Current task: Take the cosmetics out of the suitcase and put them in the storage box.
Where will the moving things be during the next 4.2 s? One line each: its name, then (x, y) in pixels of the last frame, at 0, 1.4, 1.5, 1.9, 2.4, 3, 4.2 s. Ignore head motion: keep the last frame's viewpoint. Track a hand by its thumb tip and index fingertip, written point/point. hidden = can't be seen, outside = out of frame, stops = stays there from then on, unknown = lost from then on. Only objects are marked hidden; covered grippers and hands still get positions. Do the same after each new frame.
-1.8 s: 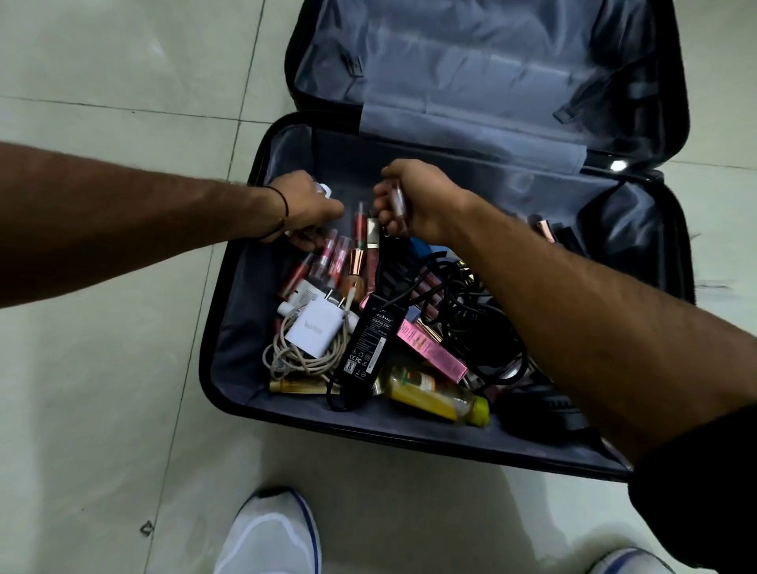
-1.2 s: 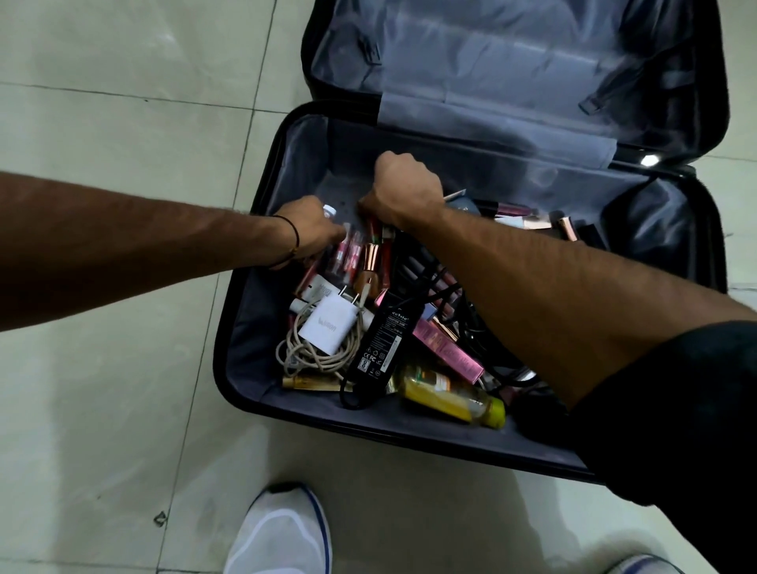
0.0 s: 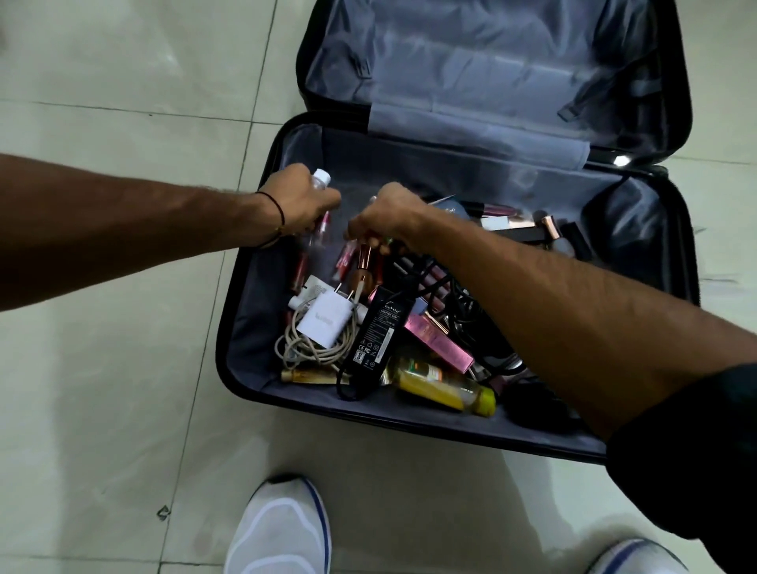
red lipstick with green-dotted clear cap: hidden (598, 185) (669, 176) outside outside outside outside
pink lipstick in clear tube: (345, 258) hidden hidden hidden hidden hidden outside
pink lipstick in clear tube: (321, 227) (489, 177) (531, 180) (700, 203) (729, 242) (731, 294) (734, 313)
silver tube with white cap: (319, 182) (476, 149) (520, 150) (697, 177) (740, 209) (752, 257) (741, 286)
pale pink lipstick in clear tube: hidden (451, 185) (490, 188) (657, 211) hidden hidden (705, 305)
left hand: (332, 198)/(321, 208) (495, 152)/(495, 166) (540, 152)/(540, 168) (733, 177)/(726, 190) (750, 223)/(753, 229) outside outside
right hand: (350, 235)/(363, 238) (568, 153)/(575, 150) (622, 141)/(638, 144) outside (744, 292)/(723, 276) outside outside

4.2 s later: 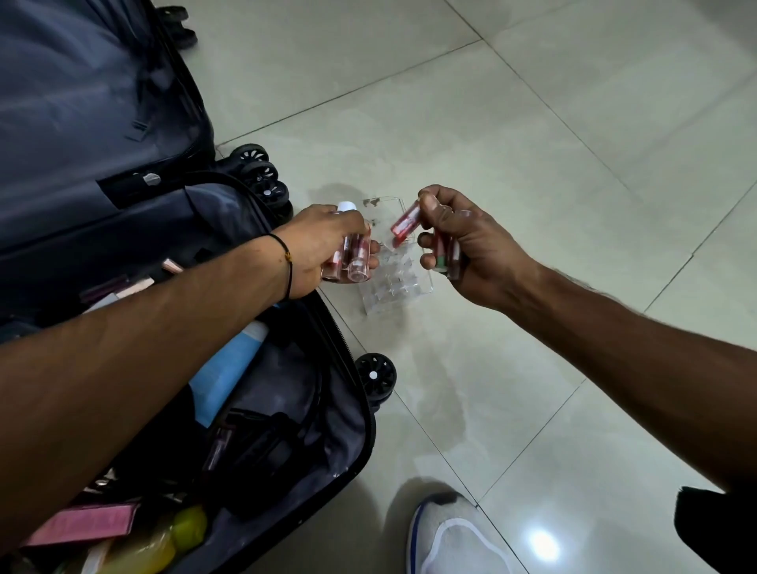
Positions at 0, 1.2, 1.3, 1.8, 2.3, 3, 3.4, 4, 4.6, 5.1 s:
silver and brown lipstick in clear tube: (454, 260) hidden hidden hidden hidden (464, 276) (458, 273) (467, 267) hidden hidden
red lipstick with green-dotted clear cap: (440, 252) hidden hidden hidden hidden (449, 262) (432, 258) (437, 211) (415, 235) (399, 257)
pink lipstick in clear tube: (407, 221) (384, 261) (386, 260) (387, 238) (378, 251) (376, 268) stops
pink lipstick in clear tube: (360, 254) (366, 256) (365, 255) (344, 244) (347, 249) (348, 251) stops
silver tube with white cap: (347, 230) (350, 222) (349, 220) (331, 205) (338, 210) (339, 214) (341, 214) stops
pale pink lipstick in clear tube: (335, 263) (347, 268) (346, 267) (325, 250) (328, 254) (329, 255) stops
right hand: (419, 201)/(419, 202) (388, 260)/(393, 266) (388, 257)/(397, 264) (389, 237)/(400, 238) (381, 250)/(387, 246) (433, 219)/(422, 244) (428, 214)/(423, 232) (434, 219)/(437, 221) (406, 251)/(408, 246) (395, 265)/(394, 262)

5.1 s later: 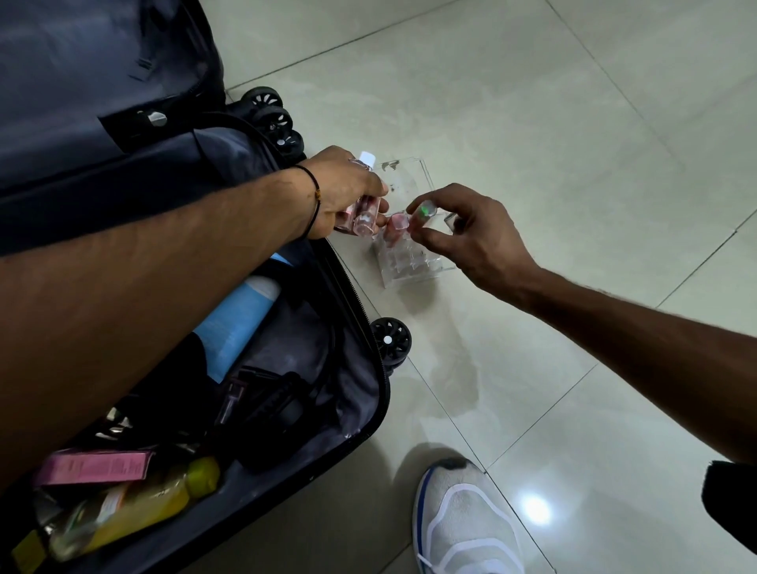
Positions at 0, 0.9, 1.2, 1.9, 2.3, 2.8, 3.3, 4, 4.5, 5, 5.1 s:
silver and brown lipstick in clear tube: hidden (450, 204) (457, 199) (469, 169) (463, 188) (449, 211) (455, 181) (446, 208) (443, 213) (440, 231) (440, 231)
right hand: (416, 225)/(415, 222) (462, 173)/(455, 174) (462, 184)/(462, 186) (468, 179)/(459, 161) (449, 209)/(464, 171) (439, 222)/(448, 204) (464, 193)/(467, 192) (436, 228)/(444, 215) (430, 228)/(439, 219) (444, 227)/(438, 192) (453, 206)/(431, 194)

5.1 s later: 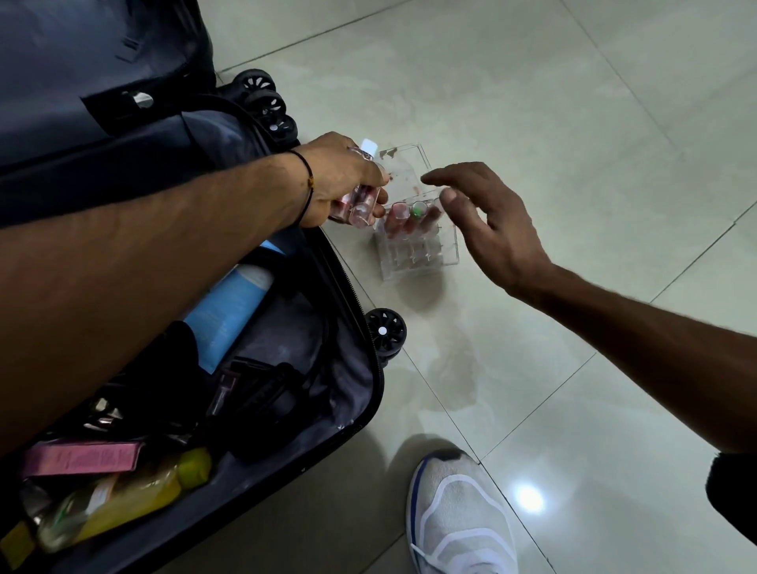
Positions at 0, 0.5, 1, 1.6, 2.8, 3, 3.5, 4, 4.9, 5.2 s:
pink lipstick in clear tube: (363, 205) (365, 204) (381, 191) (379, 164) (464, 198) (463, 199) (459, 220) (458, 221) (458, 221) hidden
silver tube with white cap: (364, 161) (365, 160) (368, 162) (360, 138) (372, 179) (371, 182) (374, 183) (394, 165) (471, 182) (486, 194)
pale pink lipstick in clear tube: (342, 207) (343, 206) (345, 180) (339, 162) (348, 200) (347, 201) (350, 200) (356, 191) (354, 183) (395, 229)
left hand: (385, 180)/(377, 176) (386, 177)/(379, 175) (401, 153)/(392, 160) (389, 114)/(378, 120) (396, 180)/(389, 168) (395, 181)/(389, 169) (396, 184)/(391, 172) (410, 185)/(399, 181) (407, 173)/(400, 169) (482, 211)/(462, 215)
right hand: (451, 194)/(428, 182) (435, 200)/(415, 208) (457, 142)/(444, 162) (384, 168)/(396, 138) (459, 204)/(452, 170) (463, 208)/(449, 172) (483, 227)/(439, 206) (482, 165)/(454, 136) (509, 155)/(486, 175) (530, 177)/(501, 176)

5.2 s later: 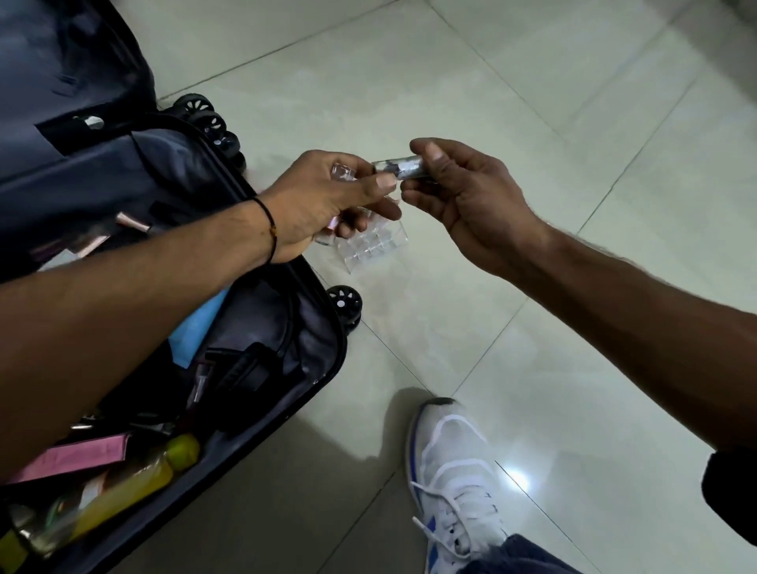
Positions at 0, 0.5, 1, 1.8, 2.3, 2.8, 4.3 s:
silver tube with white cap: (401, 168) (356, 174) (352, 179) (350, 185) (368, 184) (365, 217) (349, 226)
pale pink lipstick in clear tube: (335, 204) (299, 194) (287, 193) (284, 200) (299, 171) (296, 194) (335, 157)
left hand: (398, 177)/(387, 188) (357, 184)/(353, 195) (349, 186)/(341, 191) (342, 194)/(341, 207) (336, 192)/(328, 174) (303, 177)/(307, 164) (324, 122)/(332, 135)
right hand: (431, 151)/(411, 154) (392, 154)/(378, 189) (380, 161)/(358, 206) (373, 170)/(360, 209) (363, 208)/(375, 204) (357, 233)/(363, 230) (332, 175)/(346, 171)

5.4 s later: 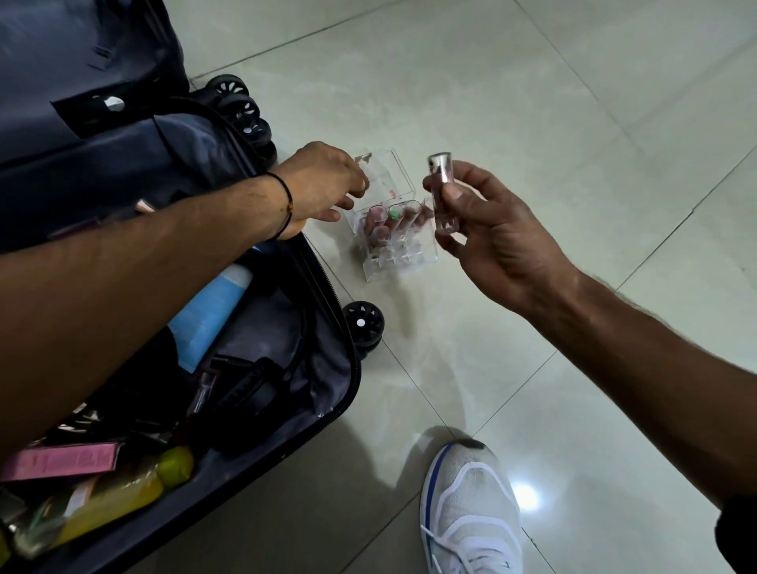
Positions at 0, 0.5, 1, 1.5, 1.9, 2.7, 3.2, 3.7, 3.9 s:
pale pink lipstick in clear tube: (442, 193) (410, 226) (396, 235) hidden hidden hidden hidden hidden hidden
red lip gloss tube: hidden hidden hidden outside outside outside outside (281, 96) (370, 141)
left hand: (359, 182)/(371, 186) (360, 199)/(375, 209) (343, 178)/(365, 190) outside/(7, 300) outside outside outside (204, 158)/(222, 175) (331, 190)/(344, 194)
right hand: (442, 195)/(438, 175) (412, 233)/(416, 209) (427, 210)/(410, 184) (160, 233)/(114, 243) outside outside outside (276, 45)/(267, 92) (385, 94)/(367, 136)

